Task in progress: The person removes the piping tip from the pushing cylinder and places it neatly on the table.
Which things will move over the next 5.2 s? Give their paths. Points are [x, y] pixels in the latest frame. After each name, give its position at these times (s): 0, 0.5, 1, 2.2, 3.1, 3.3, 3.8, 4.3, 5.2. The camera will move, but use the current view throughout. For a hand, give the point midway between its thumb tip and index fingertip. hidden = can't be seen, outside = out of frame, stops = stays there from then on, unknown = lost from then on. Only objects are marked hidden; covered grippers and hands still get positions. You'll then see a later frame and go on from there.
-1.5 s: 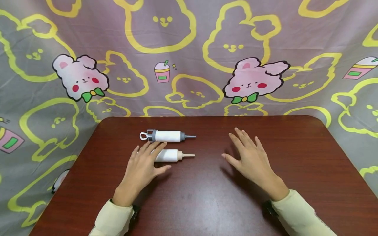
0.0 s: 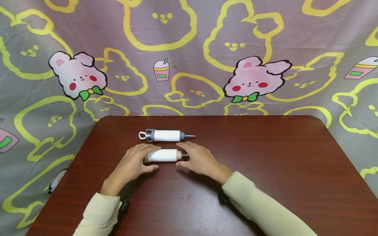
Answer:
white piping cylinder with beige plunger end: [162, 155] [162, 155] [162, 155] [171, 153] [193, 150] [198, 148] [203, 143] [205, 141] [207, 140]
beige screw ring: [179, 155] [179, 155] [179, 155] [189, 153] [214, 149] [219, 147] [224, 143] [227, 141] [230, 141]
thin beige piping tip: [185, 155] [185, 155] [184, 155] [196, 153] [221, 149] [226, 147] [233, 143] [236, 141] [240, 141]
left hand: [158, 157] [159, 157] [159, 156] [168, 154] [191, 151] [196, 149] [201, 144] [203, 142] [204, 141]
right hand: [176, 154] [175, 155] [175, 155] [186, 153] [210, 149] [215, 147] [222, 144] [225, 142] [227, 143]

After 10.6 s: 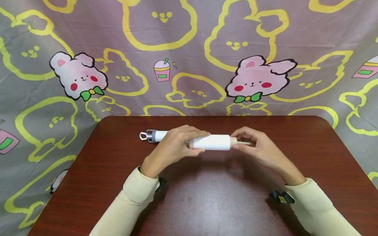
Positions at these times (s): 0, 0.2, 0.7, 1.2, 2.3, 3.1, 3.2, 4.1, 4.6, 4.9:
white piping cylinder with beige plunger end: [210, 142] [210, 142] [209, 142] [206, 141] [189, 150] [183, 151] [182, 151] [182, 151] [182, 151] [178, 151]
left hand: [206, 143] [206, 143] [205, 143] [202, 142] [184, 151] [180, 152] stops

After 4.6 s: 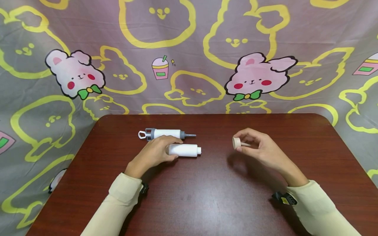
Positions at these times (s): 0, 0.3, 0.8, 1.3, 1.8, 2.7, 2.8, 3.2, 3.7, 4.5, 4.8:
left hand: [179, 150] [180, 150] [185, 148] [198, 145] [211, 144] [227, 144] stops

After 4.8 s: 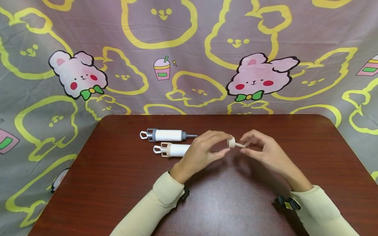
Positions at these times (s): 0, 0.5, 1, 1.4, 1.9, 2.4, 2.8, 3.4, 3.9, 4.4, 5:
thin beige piping tip: [240, 146] [239, 146] [239, 145] [239, 146] [239, 147] [237, 147] [237, 146] [234, 146] stops

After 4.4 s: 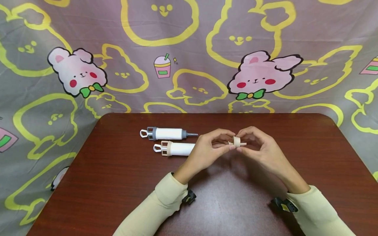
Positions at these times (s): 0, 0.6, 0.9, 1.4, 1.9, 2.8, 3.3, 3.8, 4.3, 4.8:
beige screw ring: [237, 142] [238, 142] [239, 142] [241, 142] [246, 142] [254, 146] [257, 149] [257, 151] stops
thin beige piping tip: [235, 144] [233, 144] [232, 143] [231, 143] [233, 145] [237, 152] [240, 152] stops
left hand: [235, 142] [234, 142] [232, 142] [230, 143] [230, 146] [234, 153] [237, 154] stops
right hand: [237, 143] [238, 143] [239, 143] [242, 143] [248, 143] [254, 146] [257, 150] stops

